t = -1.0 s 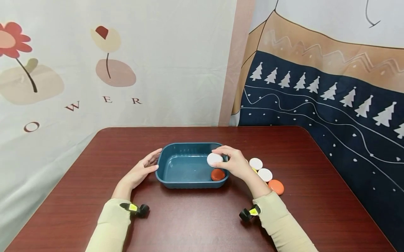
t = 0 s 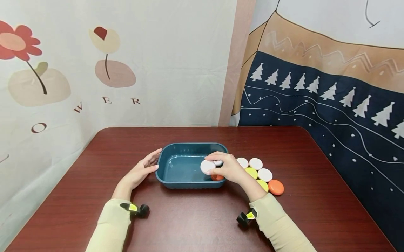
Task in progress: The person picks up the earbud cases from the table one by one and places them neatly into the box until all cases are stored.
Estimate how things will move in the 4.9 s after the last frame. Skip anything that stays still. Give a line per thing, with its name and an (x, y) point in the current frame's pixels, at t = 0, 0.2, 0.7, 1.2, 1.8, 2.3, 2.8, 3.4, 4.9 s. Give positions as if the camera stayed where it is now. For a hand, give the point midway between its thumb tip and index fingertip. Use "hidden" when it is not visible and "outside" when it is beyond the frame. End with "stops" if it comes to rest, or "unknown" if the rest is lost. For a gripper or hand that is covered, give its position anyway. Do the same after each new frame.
white round earbud case: (208, 167) (207, 169) (204, 177) (200, 178) stops
right hand: (200, 166) (199, 167) (198, 169) (198, 168) (201, 166) (205, 162) (213, 158) (223, 151) (234, 154)

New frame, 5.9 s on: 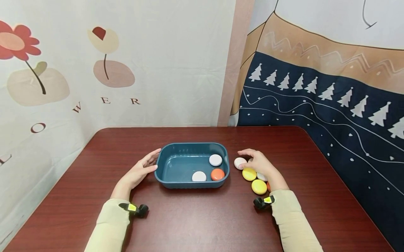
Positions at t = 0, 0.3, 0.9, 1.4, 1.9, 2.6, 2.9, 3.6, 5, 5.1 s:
white round earbud case: (241, 163) (241, 163) (241, 163) (240, 164) (240, 161) (239, 157) (238, 155) (233, 155) (211, 161) (210, 162)
right hand: (233, 160) (233, 160) (232, 162) (232, 162) (231, 160) (230, 155) (229, 154) (224, 153) (201, 159) (199, 160)

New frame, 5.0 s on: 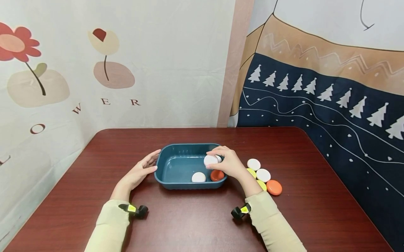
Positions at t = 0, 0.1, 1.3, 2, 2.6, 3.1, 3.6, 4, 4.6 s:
white round earbud case: (211, 162) (209, 162) (204, 164) (199, 160) stops
right hand: (201, 160) (199, 160) (196, 160) (196, 160) (201, 158) (206, 156) (213, 154) (218, 152) (231, 150)

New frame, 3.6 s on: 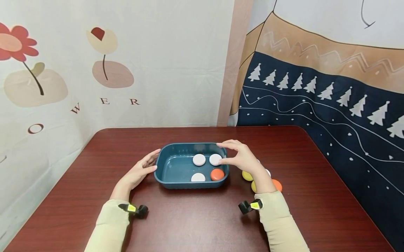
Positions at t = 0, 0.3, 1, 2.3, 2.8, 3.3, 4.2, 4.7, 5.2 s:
right hand: (213, 154) (218, 151) (231, 149) (244, 155) (246, 158) (247, 160) stops

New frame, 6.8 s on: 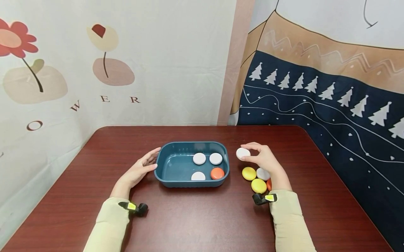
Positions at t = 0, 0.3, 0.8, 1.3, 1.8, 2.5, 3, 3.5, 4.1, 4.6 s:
white round earbud case: (243, 153) (240, 152) (235, 150) (228, 151) (219, 154) (212, 159) (210, 161) (205, 167) stops
right hand: (236, 152) (233, 150) (227, 149) (220, 150) (212, 152) (204, 157) (202, 160) (202, 160) (203, 157) (207, 155)

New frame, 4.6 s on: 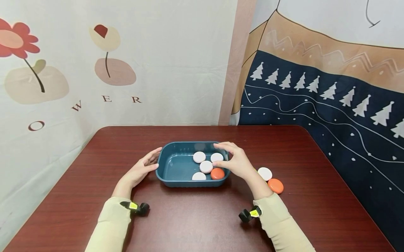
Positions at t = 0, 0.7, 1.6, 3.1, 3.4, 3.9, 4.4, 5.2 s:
right hand: (208, 154) (220, 156) (233, 161) (243, 167) (242, 169) (242, 170) stops

